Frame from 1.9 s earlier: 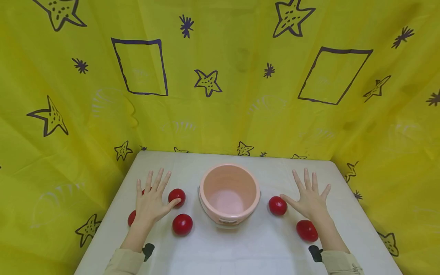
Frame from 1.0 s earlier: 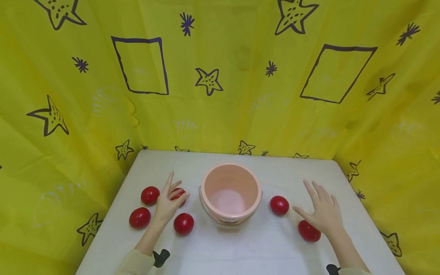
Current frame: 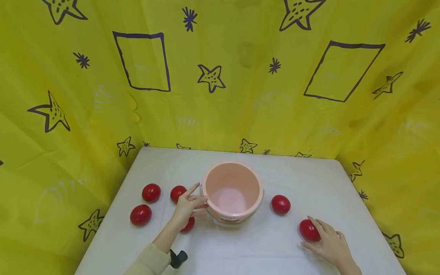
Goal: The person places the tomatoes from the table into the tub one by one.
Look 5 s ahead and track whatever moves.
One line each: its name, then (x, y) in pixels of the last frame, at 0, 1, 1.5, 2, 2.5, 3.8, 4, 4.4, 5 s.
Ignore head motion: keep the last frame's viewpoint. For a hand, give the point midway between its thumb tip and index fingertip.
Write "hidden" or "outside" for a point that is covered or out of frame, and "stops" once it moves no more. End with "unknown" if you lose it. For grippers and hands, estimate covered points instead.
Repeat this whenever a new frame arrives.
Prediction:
red tomato: (309, 230) (310, 229) (302, 205) (269, 177) (233, 176) (219, 190) (219, 190) (220, 191) (223, 191)
right hand: (309, 232) (314, 232) (306, 207) (274, 181) (237, 178) (223, 191) stops

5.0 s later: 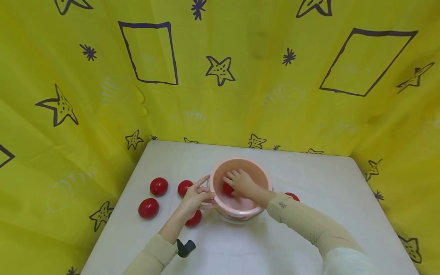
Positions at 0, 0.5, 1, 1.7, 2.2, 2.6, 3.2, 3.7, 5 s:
red tomato: (293, 198) (293, 198) (293, 198) (289, 202) (289, 204) (287, 204) (291, 183) (261, 172) (225, 196)
right hand: (230, 187) (240, 172) (277, 171) (293, 199) (292, 204) (290, 203) (294, 184) (263, 173) (226, 198)

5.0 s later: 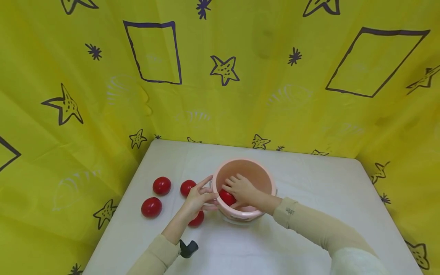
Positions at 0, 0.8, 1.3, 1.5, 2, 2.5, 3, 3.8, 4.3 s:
left hand: (218, 184) (218, 184) (218, 184) (218, 184) (217, 184) (218, 184) (218, 184) (175, 188) (157, 203)
right hand: (229, 199) (230, 199) (254, 163) (275, 161) (285, 181) (276, 186) stops

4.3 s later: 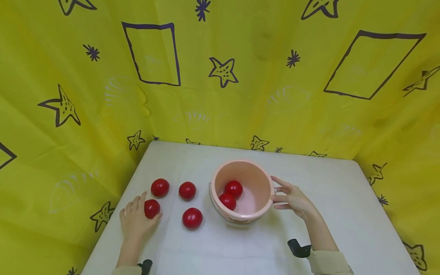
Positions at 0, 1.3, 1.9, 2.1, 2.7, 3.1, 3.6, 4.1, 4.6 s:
red tomato: (151, 209) (153, 204) (190, 179) (207, 177) (244, 183) (254, 189) (252, 194) (250, 197) (245, 205)
left hand: (155, 205) (155, 204) (193, 180) (210, 178) (248, 185) (258, 191) (256, 196) (254, 199) (262, 190)

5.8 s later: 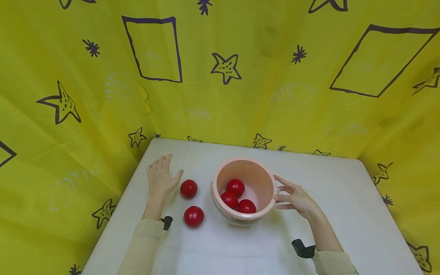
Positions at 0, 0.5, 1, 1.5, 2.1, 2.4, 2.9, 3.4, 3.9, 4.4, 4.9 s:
red tomato: (161, 185) (161, 185) (161, 185) (163, 185) (174, 172) (193, 163) (225, 161) (249, 171) (255, 183) (255, 189) (255, 190)
left hand: (180, 163) (163, 181) (163, 187) (165, 186) (176, 173) (195, 163) (229, 162) (252, 172) (258, 184) (259, 190) unknown

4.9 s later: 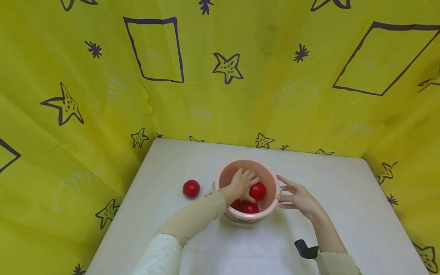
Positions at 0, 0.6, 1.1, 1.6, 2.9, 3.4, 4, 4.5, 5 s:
red tomato: (197, 217) (197, 217) (197, 217) (197, 217) (197, 215) (198, 213) (202, 187) (225, 181) (247, 190)

